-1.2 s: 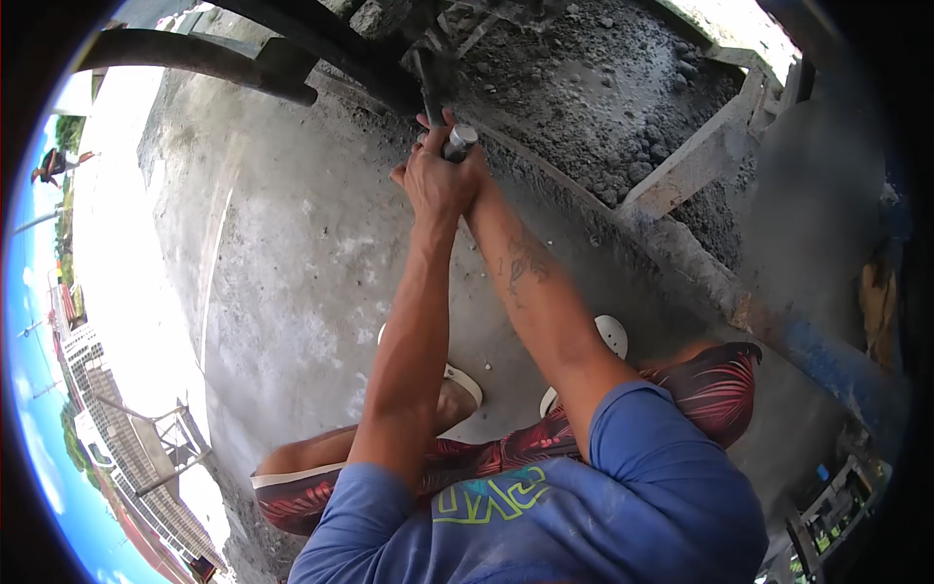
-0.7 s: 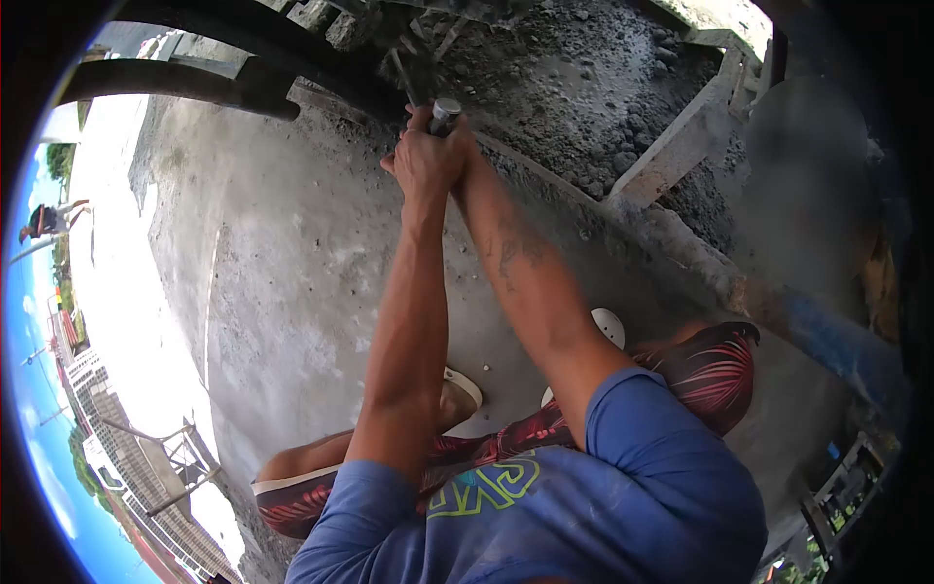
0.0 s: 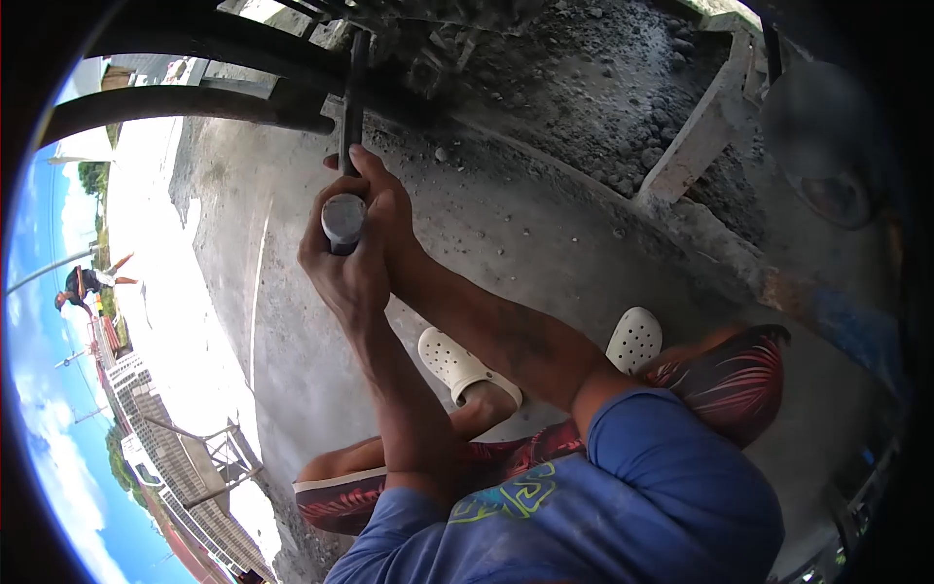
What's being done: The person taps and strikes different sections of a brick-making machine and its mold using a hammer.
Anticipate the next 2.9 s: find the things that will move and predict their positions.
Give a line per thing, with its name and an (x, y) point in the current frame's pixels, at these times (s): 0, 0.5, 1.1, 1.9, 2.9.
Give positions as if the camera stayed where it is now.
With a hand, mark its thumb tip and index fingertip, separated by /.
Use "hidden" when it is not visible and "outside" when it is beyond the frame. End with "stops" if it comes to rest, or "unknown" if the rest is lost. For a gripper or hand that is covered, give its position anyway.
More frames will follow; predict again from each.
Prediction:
metal hammer with silver-tipped steel handle: (352, 134) (376, 133) (411, 110) (391, 110) (268, 435)
left hand: (387, 200)/(368, 186) (398, 211)/(384, 191) (420, 181)/(411, 168) (399, 182)/(407, 175) (277, 472)/(294, 464)
right hand: (366, 148)/(332, 167) (387, 155)/(364, 175) (423, 128)/(393, 151) (400, 133)/(381, 171) unknown

